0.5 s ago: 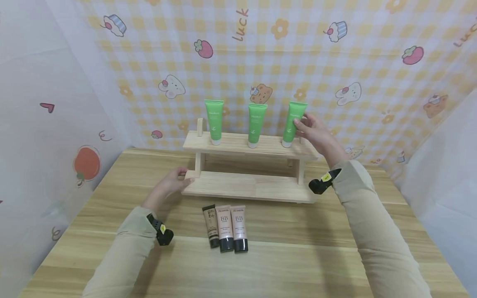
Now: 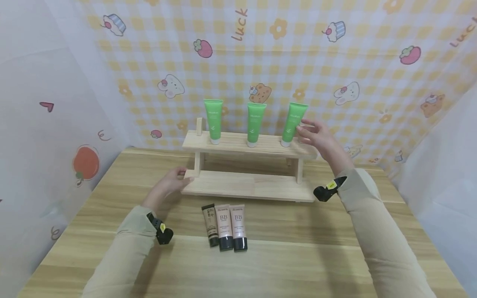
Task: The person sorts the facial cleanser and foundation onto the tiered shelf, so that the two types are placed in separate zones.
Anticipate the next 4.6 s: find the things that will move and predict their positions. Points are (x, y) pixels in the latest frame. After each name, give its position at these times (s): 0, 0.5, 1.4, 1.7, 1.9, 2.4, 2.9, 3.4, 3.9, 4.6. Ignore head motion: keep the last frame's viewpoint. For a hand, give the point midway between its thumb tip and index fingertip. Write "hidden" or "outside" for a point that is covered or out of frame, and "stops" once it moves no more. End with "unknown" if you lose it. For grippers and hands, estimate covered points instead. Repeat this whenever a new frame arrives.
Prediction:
right hand: (297, 124) (295, 150) (264, 188) (256, 202) (252, 208) (242, 220) (241, 223) (236, 226) stops

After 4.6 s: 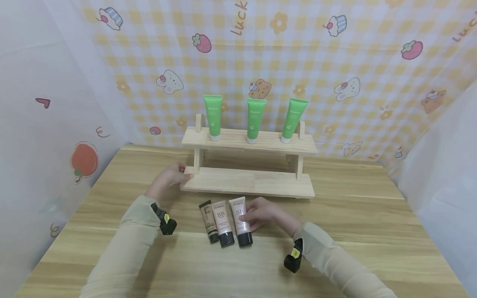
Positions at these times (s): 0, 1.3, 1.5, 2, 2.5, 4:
pink BB cream tube with black cap: (241, 221) (241, 197) (240, 192) (235, 184) (229, 179) (213, 164)
right hand: (237, 221) (237, 191) (237, 187) (232, 179) (226, 174) (210, 160)

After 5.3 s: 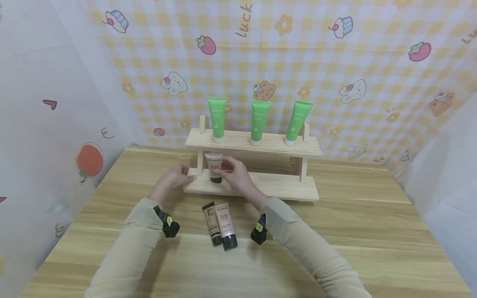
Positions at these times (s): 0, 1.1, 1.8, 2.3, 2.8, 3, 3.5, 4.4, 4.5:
right hand: (212, 166) (220, 169) (230, 173) (229, 183) (227, 197) (226, 203) (225, 213) (219, 229) (219, 229)

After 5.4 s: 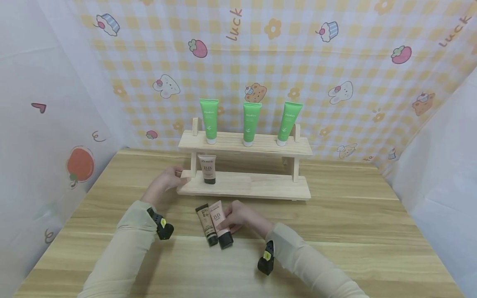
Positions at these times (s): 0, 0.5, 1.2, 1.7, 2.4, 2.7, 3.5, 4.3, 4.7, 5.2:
pink BB cream tube with black cap: (221, 224) (222, 222) (227, 218) (229, 213) (234, 203) (238, 199) (243, 186) (249, 171) stops
right hand: (216, 228) (217, 227) (223, 221) (225, 214) (231, 204) (235, 198) (242, 186) (246, 171) stops

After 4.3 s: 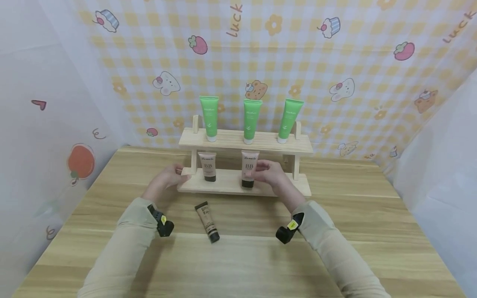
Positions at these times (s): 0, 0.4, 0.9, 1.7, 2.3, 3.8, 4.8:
right hand: (247, 169) (246, 168) (247, 168) (246, 170) (246, 171) (250, 185) (231, 196)

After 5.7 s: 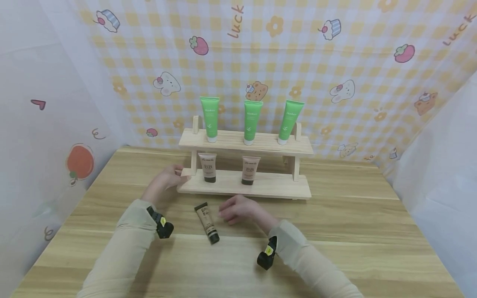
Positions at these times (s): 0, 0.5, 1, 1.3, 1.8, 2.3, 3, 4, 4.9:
tan and black foundation tube: (207, 223) (207, 223) (207, 223) (207, 224) (210, 222) (217, 219) (231, 216) (247, 213) (263, 208)
right hand: (216, 213) (208, 219) (204, 223) (203, 226) (206, 224) (214, 219) (227, 216) (244, 213) (259, 208)

